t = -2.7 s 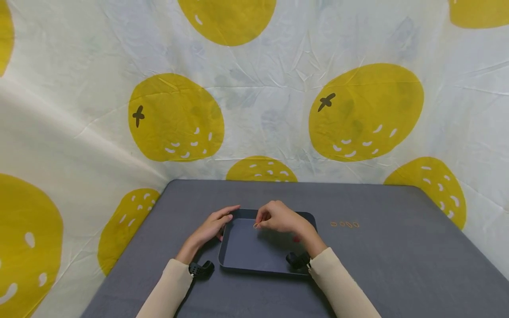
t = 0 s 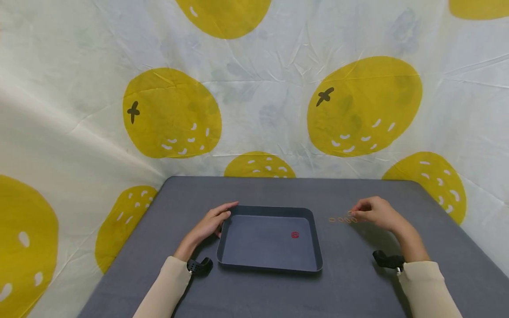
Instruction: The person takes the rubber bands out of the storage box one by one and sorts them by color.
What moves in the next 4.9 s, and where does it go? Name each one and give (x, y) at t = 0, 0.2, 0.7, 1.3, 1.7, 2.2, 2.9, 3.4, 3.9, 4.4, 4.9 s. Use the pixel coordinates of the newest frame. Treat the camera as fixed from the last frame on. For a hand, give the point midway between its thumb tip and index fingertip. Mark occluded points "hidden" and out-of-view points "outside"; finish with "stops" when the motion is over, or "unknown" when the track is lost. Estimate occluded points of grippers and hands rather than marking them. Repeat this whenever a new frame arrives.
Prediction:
yellow rubber band: (350, 213) (356, 216) (363, 220) stops
right hand: (357, 217) (364, 220) (371, 223) (371, 223) (371, 222) (371, 222) (368, 215) (359, 209) (351, 206) (334, 209) (313, 209)

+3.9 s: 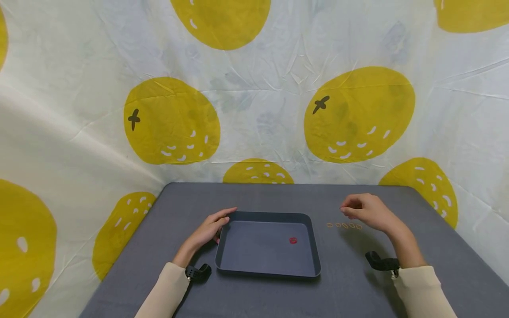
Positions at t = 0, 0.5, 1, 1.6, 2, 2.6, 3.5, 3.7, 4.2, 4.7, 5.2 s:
right hand: (347, 212) (331, 215) (309, 215) (295, 218) (292, 221) (294, 234) (296, 241) (295, 244) (295, 242) (288, 239) (289, 235)

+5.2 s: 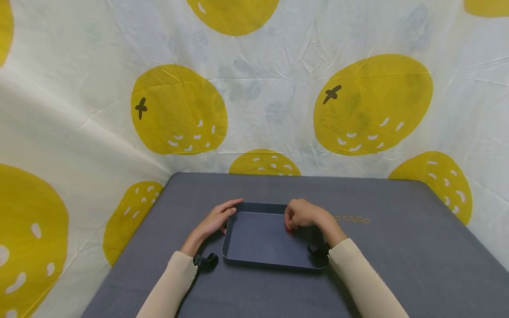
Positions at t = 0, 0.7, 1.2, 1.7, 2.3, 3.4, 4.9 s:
red rubber band: hidden hidden hidden (289, 231) (288, 231) (289, 227) (326, 220)
right hand: (296, 228) (296, 227) (295, 230) (296, 231) (295, 233) (295, 226) (331, 222)

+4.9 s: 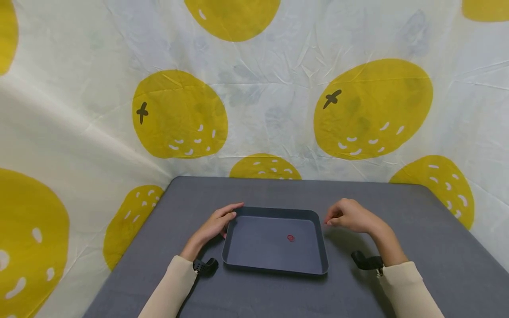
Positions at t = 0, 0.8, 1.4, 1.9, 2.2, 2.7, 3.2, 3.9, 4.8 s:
red rubber band: (326, 224) (336, 225) (345, 233) (342, 237) (341, 237) stops
right hand: (332, 227) (344, 228) (353, 233) (349, 239) (349, 239) (348, 237) (348, 238) (349, 237) (345, 228)

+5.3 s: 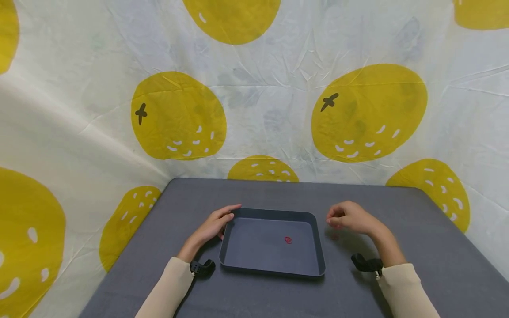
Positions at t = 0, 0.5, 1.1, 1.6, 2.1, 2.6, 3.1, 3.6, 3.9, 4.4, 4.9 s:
right hand: (333, 224) (321, 221) (298, 217) (292, 226) (291, 234) (292, 239) stops

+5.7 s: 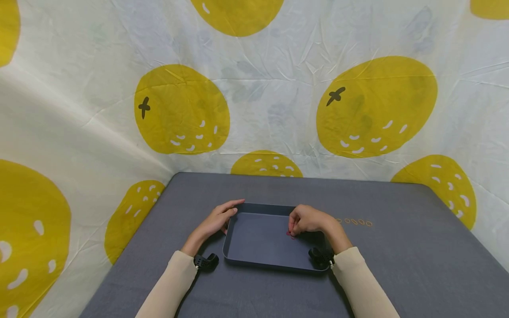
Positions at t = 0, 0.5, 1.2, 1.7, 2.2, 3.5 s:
red rubber band: hidden (290, 233) (291, 234) (290, 230) (292, 225) (334, 225)
right hand: (298, 235) (299, 234) (298, 235) (296, 230) (298, 225) (341, 225)

